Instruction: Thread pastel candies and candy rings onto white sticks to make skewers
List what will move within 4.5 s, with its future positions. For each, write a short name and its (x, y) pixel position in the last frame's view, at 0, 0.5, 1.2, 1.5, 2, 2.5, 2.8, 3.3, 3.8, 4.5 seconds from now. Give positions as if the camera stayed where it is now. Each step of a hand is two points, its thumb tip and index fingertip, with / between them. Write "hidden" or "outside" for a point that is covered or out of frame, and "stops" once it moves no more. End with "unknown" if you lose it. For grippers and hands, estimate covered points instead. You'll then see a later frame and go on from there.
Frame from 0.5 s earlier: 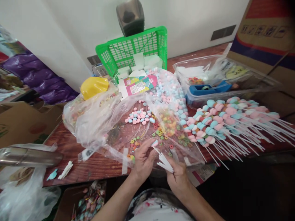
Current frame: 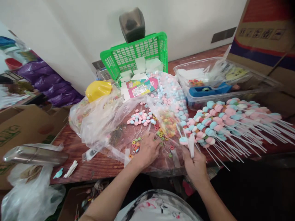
bunch of white sticks: (191, 146) (180, 153) (171, 155) (169, 157) (171, 160) (167, 161) (166, 158) (168, 159) (173, 158) (173, 157)
blue pastel candy: (183, 141) (176, 145) (170, 147) (168, 149) (171, 149) (168, 150) (169, 150) (166, 150) (172, 151) (171, 148)
green candy ring: hidden hidden hidden (152, 142) (152, 137) (153, 140) (154, 139) hidden hidden (168, 146)
blue pastel candy: hidden hidden hidden hidden hidden hidden hidden hidden (152, 121) (150, 127)
left hand: (160, 144)/(161, 144) (152, 134)/(152, 135) (153, 135)/(151, 129) (153, 139)/(150, 135) (153, 141)/(151, 137) (153, 144)/(152, 140) (152, 146)/(158, 145) (156, 148)/(160, 140) (169, 151)/(174, 150) (152, 130)/(152, 130)
right hand: (183, 149)/(179, 144) (181, 155)/(174, 146) (180, 160)/(169, 148) (180, 160)/(169, 149) (183, 161)/(170, 149) (182, 162)/(170, 150) (182, 160)/(170, 150) (177, 162)/(166, 154) (177, 159)/(167, 154) (180, 158)/(169, 149)

